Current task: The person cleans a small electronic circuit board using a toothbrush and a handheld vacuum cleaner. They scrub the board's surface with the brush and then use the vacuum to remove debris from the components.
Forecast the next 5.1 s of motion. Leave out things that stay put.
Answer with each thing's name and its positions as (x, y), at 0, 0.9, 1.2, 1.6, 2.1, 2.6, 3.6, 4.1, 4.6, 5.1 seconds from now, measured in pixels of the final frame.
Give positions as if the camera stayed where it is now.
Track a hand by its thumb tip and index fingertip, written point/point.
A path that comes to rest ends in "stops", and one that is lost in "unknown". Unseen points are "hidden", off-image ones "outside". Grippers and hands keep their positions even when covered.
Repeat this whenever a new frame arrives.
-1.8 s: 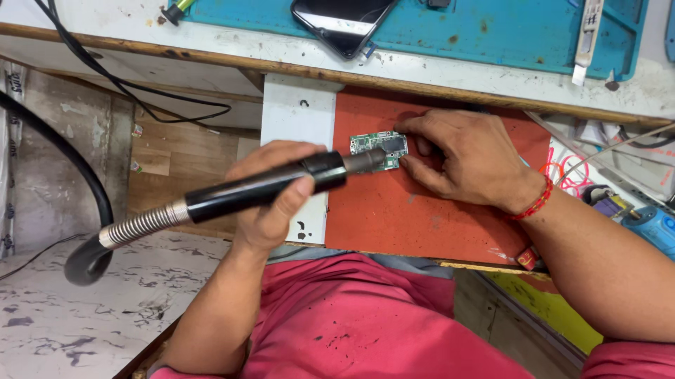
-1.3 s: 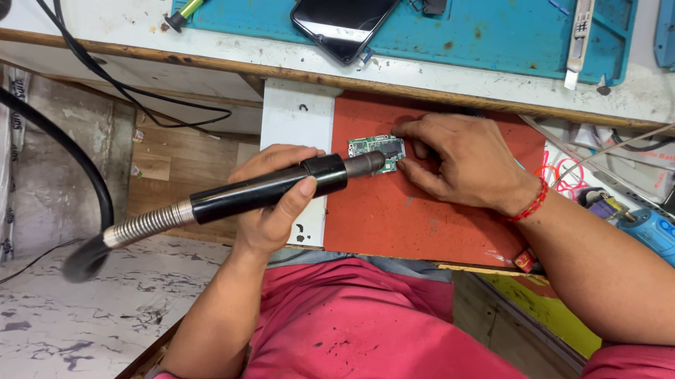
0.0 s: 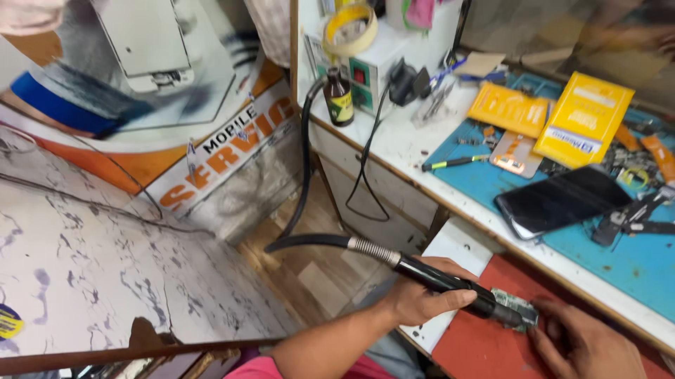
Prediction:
black hot air gun handpiece with hose: (448, 285) (417, 261) (426, 278) (422, 265) (421, 264) (423, 270) (424, 272) (425, 273) (417, 264) (416, 271)
left hand: (468, 298)/(471, 285) (446, 266)/(448, 254) (456, 290)/(461, 275) (452, 273)/(455, 261) (451, 271)/(455, 258) (453, 278)/(456, 266) (455, 283)/(457, 265) (457, 283)/(459, 267) (446, 269)/(451, 256) (445, 279)/(450, 267)
right hand: (533, 331)/(536, 303) (525, 321)/(524, 293) stops

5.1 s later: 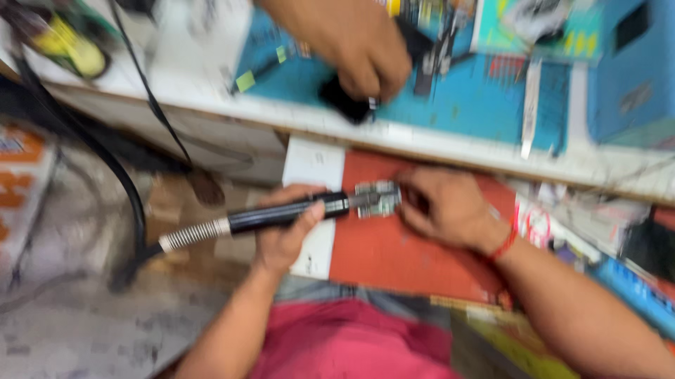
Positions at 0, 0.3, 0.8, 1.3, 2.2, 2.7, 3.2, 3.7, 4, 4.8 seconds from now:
black hot air gun handpiece with hose: (289, 214) (293, 214) (293, 216) (293, 218) (291, 228) (295, 226) (291, 223) (291, 218) (289, 219) (298, 226)
left hand: (320, 208)/(323, 192) (323, 211)/(324, 195) (321, 211)/(322, 195) (322, 210)/(324, 194) (320, 223)/(324, 207) (324, 220)/(326, 203) (322, 217)/(324, 200) (325, 214)/(326, 197) (323, 214)/(324, 197) (331, 219)/(329, 197)
right hand: (403, 207)/(396, 183) (404, 209)/(396, 185) (403, 214)/(395, 188) (403, 212)/(396, 186) (405, 222)/(399, 197) (406, 219)/(399, 193) stops

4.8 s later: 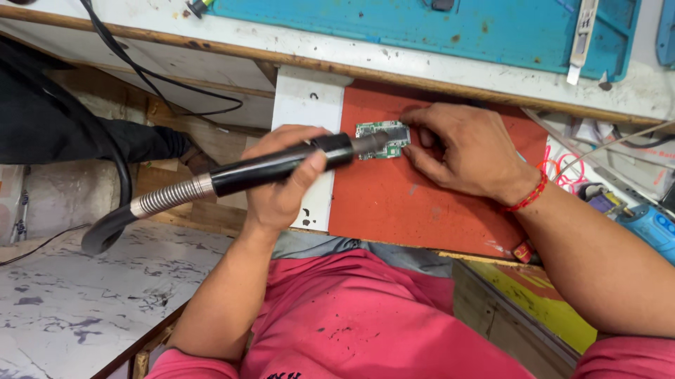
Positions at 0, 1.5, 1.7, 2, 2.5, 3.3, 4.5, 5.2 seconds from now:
black hot air gun handpiece with hose: (283, 165) (270, 156) (277, 165) (267, 153) (270, 158) (288, 169) (285, 170) (281, 159)
left hand: (322, 156)/(319, 130) (311, 150)/(310, 129) (310, 149)/(308, 127) (308, 148)/(307, 128) (310, 146)/(309, 126) (326, 157)/(321, 131) (317, 160)/(316, 136) (314, 150)/(312, 128)

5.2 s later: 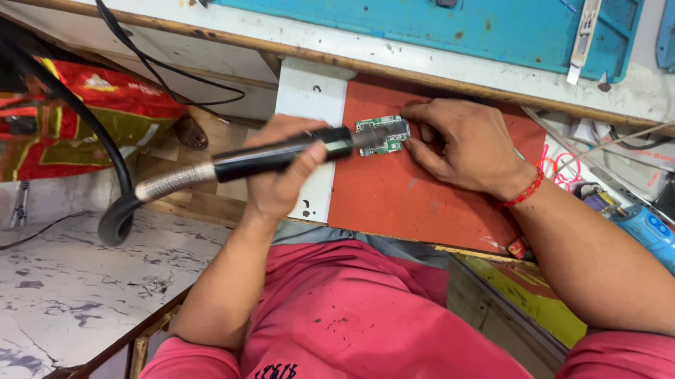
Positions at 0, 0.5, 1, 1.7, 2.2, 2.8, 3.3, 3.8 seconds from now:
black hot air gun handpiece with hose: (284, 155) (289, 161) (287, 156) (286, 166) (288, 164) (276, 150) (298, 156) (328, 161)
left hand: (317, 147)/(315, 125) (323, 153)/(322, 129) (322, 148)/(321, 125) (320, 155)/(320, 131) (322, 153)/(318, 129) (316, 143)/(314, 122) (333, 155)/(328, 130) (357, 173)/(356, 139)
right hand: (411, 145)/(405, 116) (413, 144)/(405, 115) (414, 143)/(406, 113) (409, 144)/(403, 114) (412, 144)/(404, 115) (410, 149)/(403, 120) (416, 152)/(411, 123) (409, 170)/(423, 94)

